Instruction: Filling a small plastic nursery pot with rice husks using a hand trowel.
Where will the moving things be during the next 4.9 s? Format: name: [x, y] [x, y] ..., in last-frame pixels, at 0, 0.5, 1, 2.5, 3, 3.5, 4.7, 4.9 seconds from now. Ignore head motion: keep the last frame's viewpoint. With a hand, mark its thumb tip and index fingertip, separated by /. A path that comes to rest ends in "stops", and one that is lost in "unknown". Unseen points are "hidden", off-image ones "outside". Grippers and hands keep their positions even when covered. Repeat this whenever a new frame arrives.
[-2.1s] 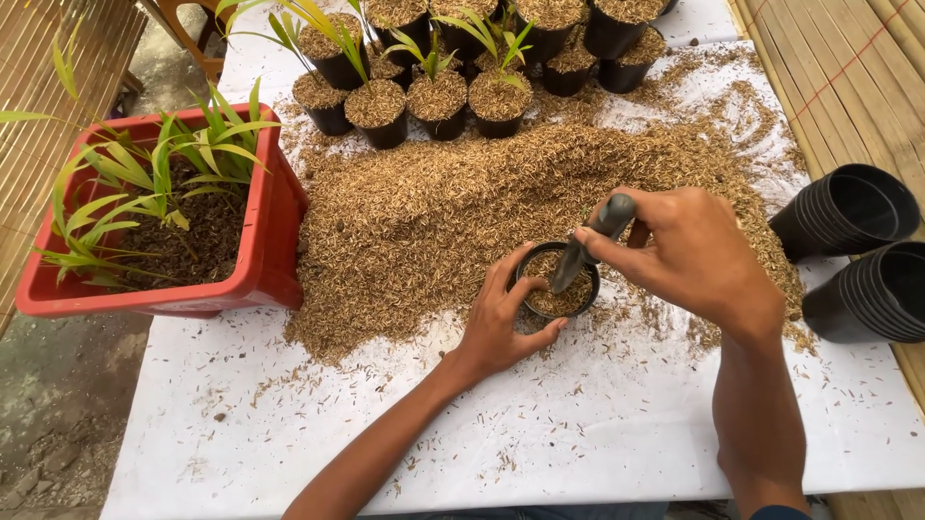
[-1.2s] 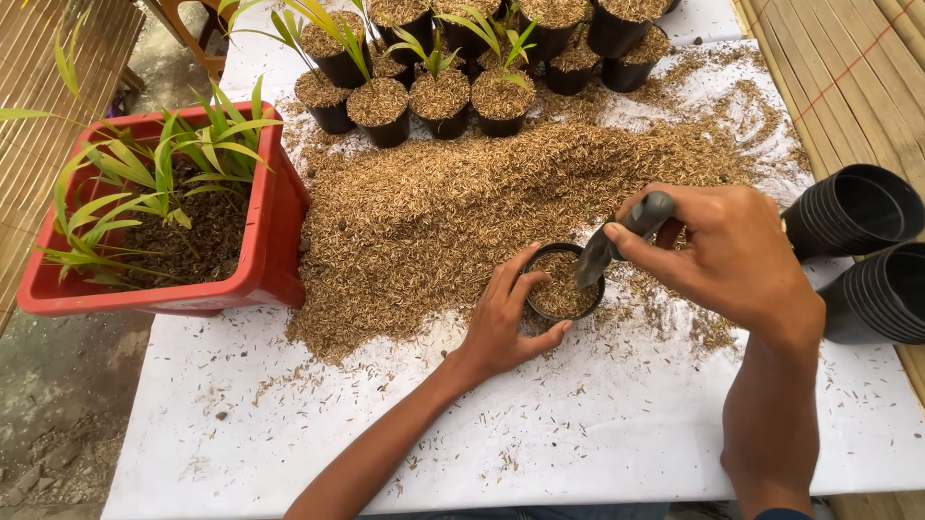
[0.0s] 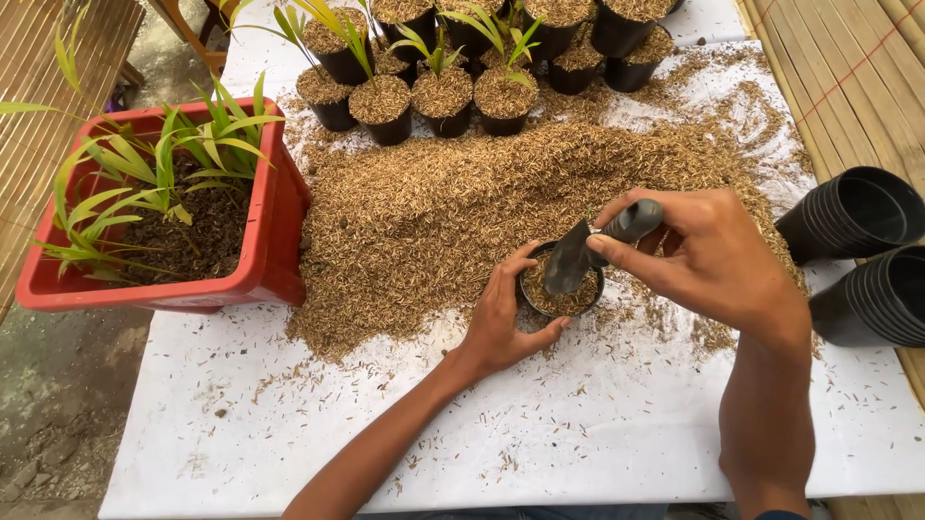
dark gray hand trowel: [590, 247] [585, 245] [593, 254] [600, 249] [611, 255] [592, 245] [586, 239] [587, 247]
right hand: [599, 248]/[600, 231] [591, 243]/[587, 232] [589, 251]/[591, 250] [589, 220]/[607, 232] [600, 207]/[624, 230] [580, 216]/[603, 231] [583, 221]/[597, 227] [577, 232]/[592, 238]

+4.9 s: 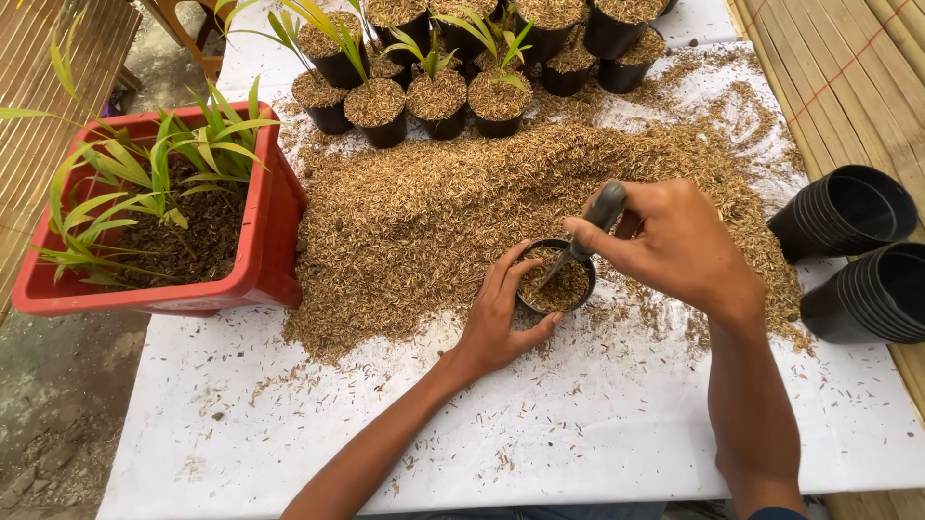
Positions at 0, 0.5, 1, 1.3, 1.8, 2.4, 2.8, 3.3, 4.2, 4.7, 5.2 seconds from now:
small black plastic nursery pot: [554, 279] [553, 279] [553, 279] [554, 282] [504, 268] [473, 281] [483, 313] [518, 300] [513, 299] [522, 298] [521, 295]
dark gray hand trowel: [578, 246] [589, 238] [584, 233] [626, 197] [678, 242] [591, 331] [567, 269] [587, 213] [602, 220] [597, 227] [594, 231]
left hand: [561, 318]/[542, 260] [561, 318]/[540, 264] [562, 318]/[536, 262] [567, 326]/[541, 279] [516, 294]/[488, 275] [484, 315]/[442, 304] [492, 351]/[454, 332] [526, 342]/[494, 317] [504, 333]/[499, 251] [522, 332]/[486, 242] [523, 342]/[506, 257]
right hand: [569, 231]/[583, 237] [581, 210]/[597, 214] [585, 208]/[598, 222] [656, 163]/[656, 162] [734, 216]/[737, 223] [635, 308]/[631, 300] [606, 260]/[611, 250] [628, 201]/[634, 191] [641, 184]/[651, 172] [636, 191]/[646, 181] [634, 194]/[642, 184]

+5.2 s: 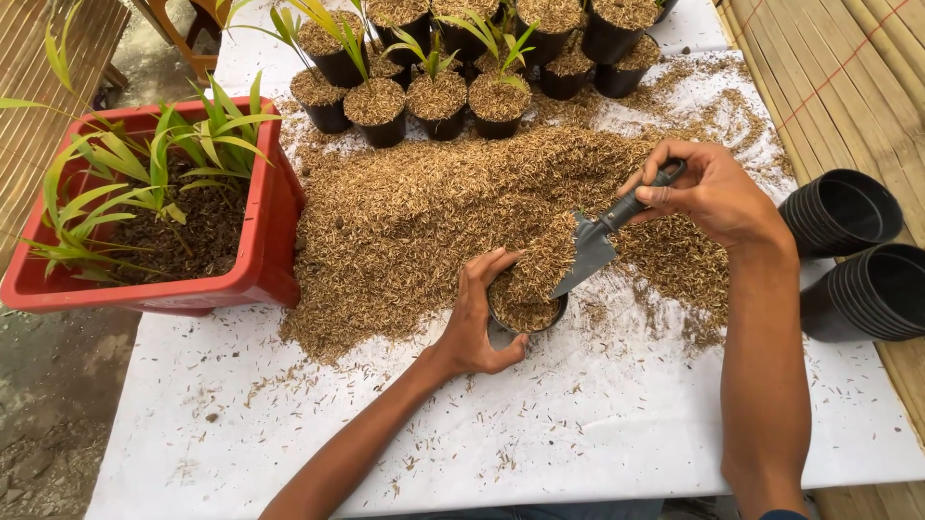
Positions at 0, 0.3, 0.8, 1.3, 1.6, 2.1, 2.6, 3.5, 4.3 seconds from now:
left hand: [529, 342]/[511, 257] [534, 331]/[501, 242] [532, 335]/[499, 245] [535, 332]/[503, 244] [541, 327]/[508, 250] [541, 328]/[510, 254] [543, 330]/[510, 255] [544, 333]/[511, 254] [548, 336]/[505, 256]
right hand: [638, 195]/[646, 186] [635, 198]/[643, 187] [630, 198]/[637, 188] [629, 200]/[636, 189] [631, 202]/[638, 189] [633, 198]/[639, 185] [631, 198]/[639, 185] [626, 199]/[629, 186] [652, 173]/[660, 166]

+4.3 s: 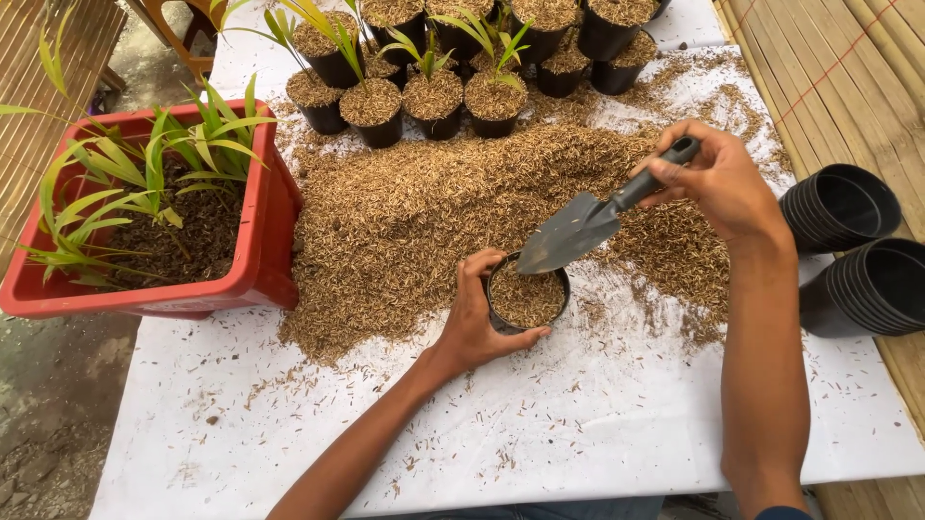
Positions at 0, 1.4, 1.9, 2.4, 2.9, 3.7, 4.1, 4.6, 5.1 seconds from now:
dark gray hand trowel: [603, 214] [622, 197] [595, 221] [592, 227] [586, 230] [668, 200] [659, 206] [649, 211] [647, 213]
left hand: [545, 335]/[502, 255] [537, 328]/[515, 247] [532, 329]/[503, 245] [532, 335]/[511, 248] [540, 333]/[503, 260] [516, 310]/[510, 280] [497, 288]/[502, 273] stops
right hand: [648, 170]/[656, 163] [667, 157]/[678, 144] [629, 179]/[634, 166] [623, 186]/[626, 174] [621, 187]/[623, 175] [714, 149]/[720, 146] [701, 161]/[707, 158] [690, 167]/[696, 163] [689, 170]/[694, 167]

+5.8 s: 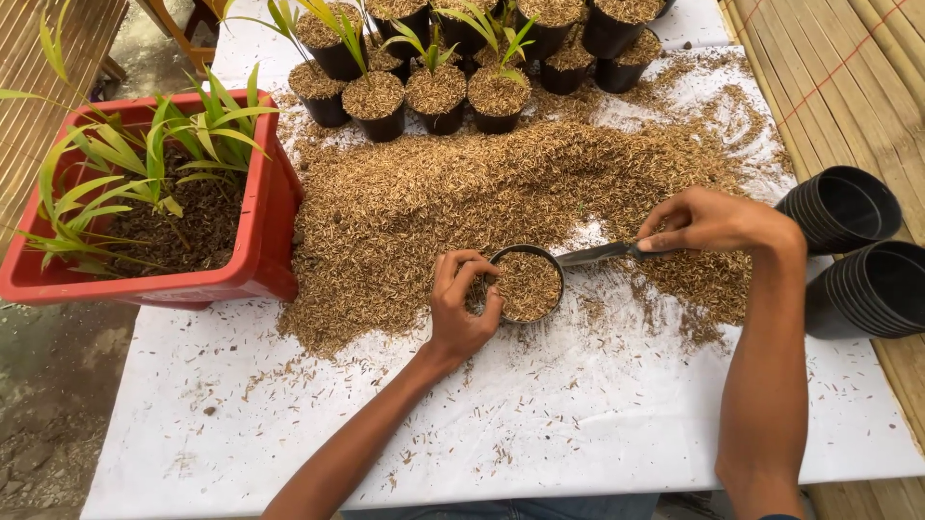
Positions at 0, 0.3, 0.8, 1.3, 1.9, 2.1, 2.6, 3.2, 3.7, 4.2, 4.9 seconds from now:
dark gray hand trowel: [622, 248] [587, 245] [547, 251] stops
left hand: [492, 286]/[495, 275] [488, 286]/[494, 278] [494, 284]/[501, 278] [491, 288]/[497, 285] [488, 285]/[497, 279] [483, 274]/[490, 269] [471, 262]/[485, 263] [405, 231]/[423, 252] [357, 222]/[366, 196] [345, 209]/[338, 196] [348, 203]/[314, 202]
right hand: [644, 249]/[640, 250] [614, 245]/[607, 242] [560, 255]/[563, 255] [559, 260]/[565, 260] stops

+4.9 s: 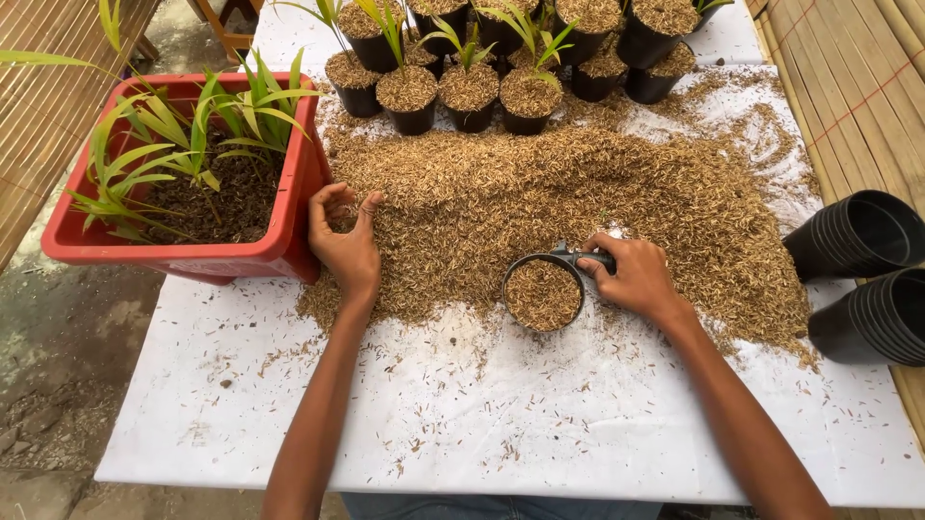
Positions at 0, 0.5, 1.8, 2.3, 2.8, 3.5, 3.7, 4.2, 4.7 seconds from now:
dark gray hand trowel: [567, 256] [572, 252] [597, 225] [588, 227] [589, 223] [590, 221] [591, 220] [581, 224] [576, 227]
left hand: [381, 190]/[347, 186] [383, 197]/[393, 201] [552, 327]/[527, 249] [539, 317]/[519, 253] [516, 302]/[514, 253] [543, 317]/[528, 252] [534, 307]/[524, 247] [502, 277]/[516, 260] [532, 297]/[523, 248]
right hand: [579, 266]/[588, 259] [590, 263]/[594, 254] [623, 234]/[632, 228] [613, 239]/[621, 233] [612, 236]/[620, 228] [607, 234]/[613, 227] [608, 234]/[615, 227] [600, 235]/[607, 229] [597, 238]/[604, 231]

